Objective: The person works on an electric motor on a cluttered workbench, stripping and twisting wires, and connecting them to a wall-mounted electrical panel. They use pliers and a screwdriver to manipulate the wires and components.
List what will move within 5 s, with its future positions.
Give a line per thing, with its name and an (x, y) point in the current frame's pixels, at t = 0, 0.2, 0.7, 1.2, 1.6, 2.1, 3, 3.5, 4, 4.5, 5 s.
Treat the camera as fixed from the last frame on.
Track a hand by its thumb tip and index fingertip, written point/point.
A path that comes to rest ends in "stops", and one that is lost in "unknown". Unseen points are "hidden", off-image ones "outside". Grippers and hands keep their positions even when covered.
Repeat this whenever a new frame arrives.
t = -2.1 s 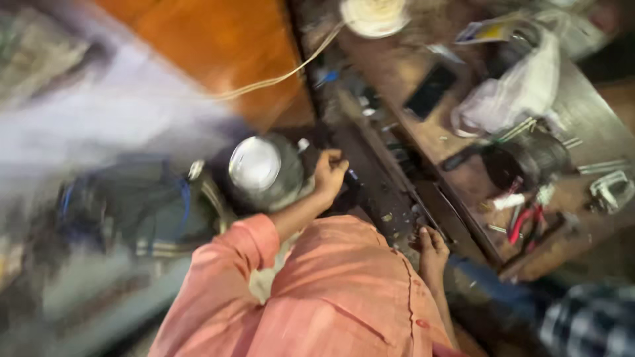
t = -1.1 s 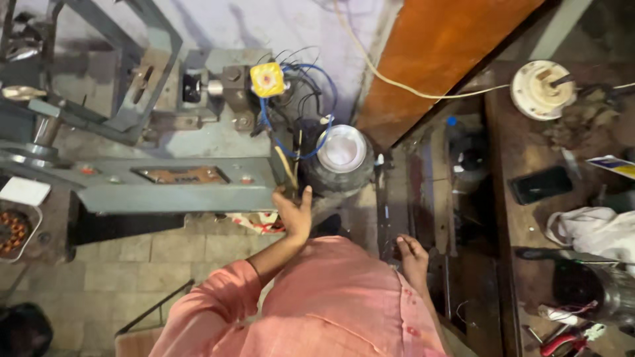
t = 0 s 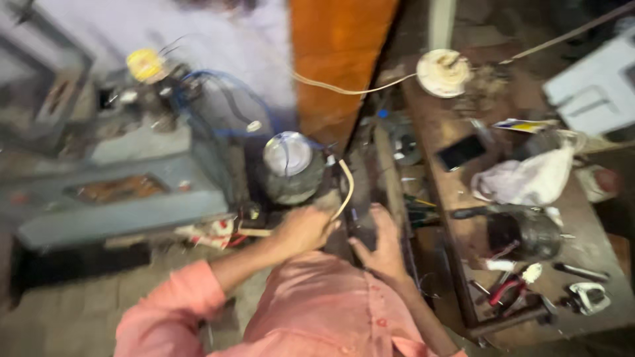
blue test wires with cream cable section: (345, 198) (349, 195) (332, 182) (391, 230) (393, 223) (380, 232) (281, 187) (388, 241) (429, 253) (416, 258) (413, 260)
left hand: (338, 225)/(332, 222) (353, 226)/(353, 221) (359, 197)/(366, 204) (365, 237)/(355, 205) (378, 226)/(382, 213) (314, 184)/(297, 173) (277, 217)/(272, 210) (355, 229)/(358, 225) (357, 238)/(357, 234) (302, 222)/(299, 213) (282, 104)/(272, 87)
right hand: (355, 242)/(375, 213) (349, 236)/(353, 211) (335, 252)/(332, 244) (350, 253)/(346, 248) (347, 245)/(342, 243) (352, 246)/(346, 245) (345, 238)/(342, 241) (456, 224)/(433, 213) (462, 246)/(463, 233) (452, 242)/(464, 226) (442, 240)/(448, 228)

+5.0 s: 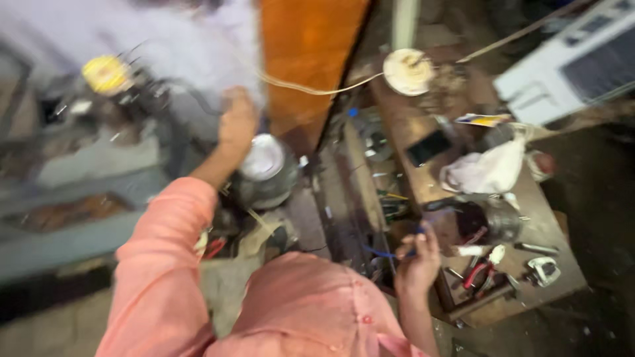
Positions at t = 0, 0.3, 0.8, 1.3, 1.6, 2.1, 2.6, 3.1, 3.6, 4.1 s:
white plug on black cord: (217, 120) (211, 119) (289, 92) (232, 19) (224, 2) (241, 21) (267, 71) (250, 94) (234, 116) (234, 116)
left hand: (253, 109)/(240, 91) (235, 130)/(230, 128) (286, 96)/(277, 91) (232, 28)/(233, 26) (225, 3)/(229, 10) (248, 32)/(241, 24) (266, 71)/(262, 73) (252, 51)/(247, 53) outside outside
right hand: (421, 236)/(425, 223) (425, 245)/(429, 231) (416, 243)/(418, 229) (419, 243)/(420, 231) (423, 247)/(425, 234) (416, 245)/(418, 233) stops

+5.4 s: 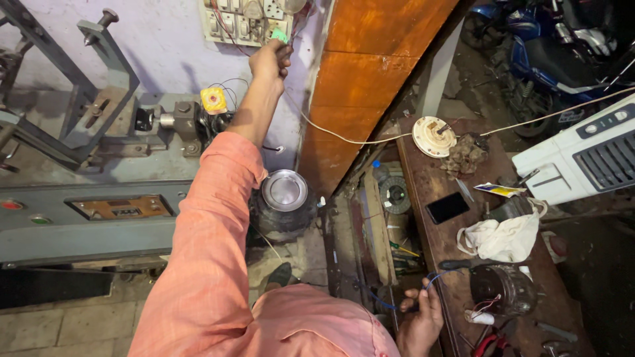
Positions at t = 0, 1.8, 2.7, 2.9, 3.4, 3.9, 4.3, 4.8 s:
blue test wires with cream cable section: (402, 307) (402, 304) (404, 307) (407, 307) (415, 308) (415, 282) (411, 289) (415, 278)
green plug: (280, 36) (288, 53) (288, 53) (288, 53) (288, 53) hidden hidden hidden
long thin cream power cord: (362, 142) (362, 142) (360, 171) (365, 174) (386, 163) stops
right hand: (423, 293)/(425, 281) (418, 288)/(419, 275) (418, 291)/(420, 279) (417, 294)/(420, 282) (422, 297)/(424, 286) (416, 283)/(417, 272) stops

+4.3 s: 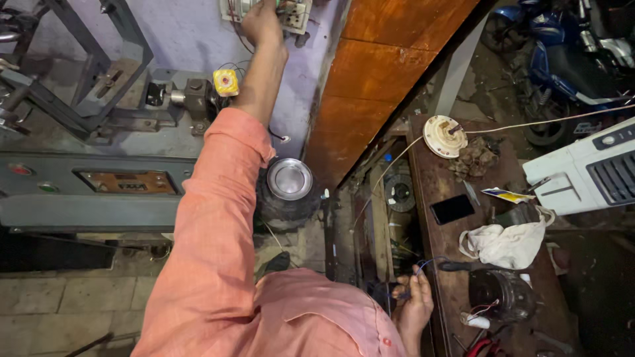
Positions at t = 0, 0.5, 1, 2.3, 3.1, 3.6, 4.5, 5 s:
blue test wires with cream cable section: (409, 286) (414, 276) (409, 287) (413, 264) (406, 277) (403, 269) (405, 274) (404, 278)
white plug on black cord: (286, 140) (286, 140) (286, 140) (286, 140) (336, 151) (326, 39) hidden hidden
left hand: outside (264, 1)/(269, 10) (249, 5)/(252, 12) (344, 242)/(339, 236) (321, 154)/(319, 153) (323, 46)/(322, 50) (287, 14)/(292, 21) (306, 34)/(287, 22)
right hand: (415, 278)/(416, 267) (413, 279)/(414, 267) (414, 282)/(415, 271) (411, 277)/(411, 266) (406, 281)/(406, 270) (403, 280)/(403, 267) (404, 284)/(404, 272) (400, 288)/(401, 276)

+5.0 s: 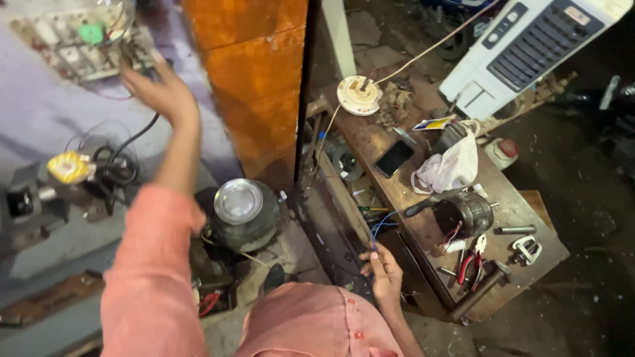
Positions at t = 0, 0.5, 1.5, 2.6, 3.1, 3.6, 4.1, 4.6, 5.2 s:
blue test wires with cream cable section: (374, 243) (379, 242) (417, 288) (406, 270) (412, 271) (415, 275) stops
left hand: (160, 59)/(132, 55) (335, 252)/(337, 247) (414, 266)/(414, 268) (405, 253)/(406, 254) (411, 255)/(412, 257) (415, 257)/(415, 259) stops
right hand: (374, 254)/(371, 243) (373, 254)/(376, 251) (440, 288)/(445, 284) (437, 277)/(443, 273) stops

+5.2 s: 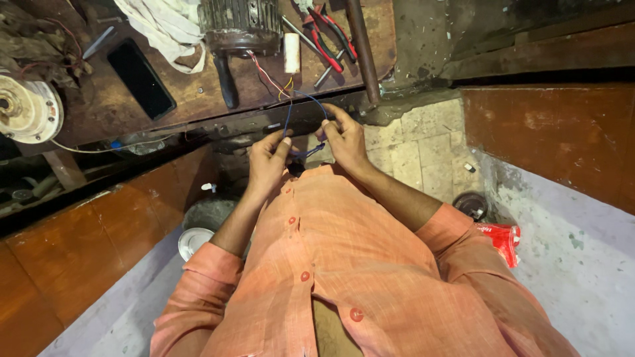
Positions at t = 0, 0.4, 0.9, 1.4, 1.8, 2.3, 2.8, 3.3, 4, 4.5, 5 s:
blue test wires with cream cable section: (310, 153) (308, 152) (308, 153) (309, 153) (310, 153) (310, 152) (280, 138) (210, 179) (211, 197) (210, 184) (202, 207)
left hand: (288, 140)/(292, 131) (286, 138)/(290, 131) (286, 138)/(289, 129) (288, 139)/(291, 130) (289, 139)/(291, 129) (287, 139)/(289, 130) (264, 167)/(262, 154) (211, 227)/(197, 214) outside outside outside
right hand: (325, 121)/(321, 106) (324, 121)/(320, 105) (324, 121)/(321, 104) (325, 121)/(323, 105) (331, 126)/(327, 111) (333, 126)/(330, 111) (308, 127)/(301, 111) (224, 157)/(207, 145) (200, 175)/(180, 161) (206, 167)/(188, 152) (196, 182)/(179, 164)

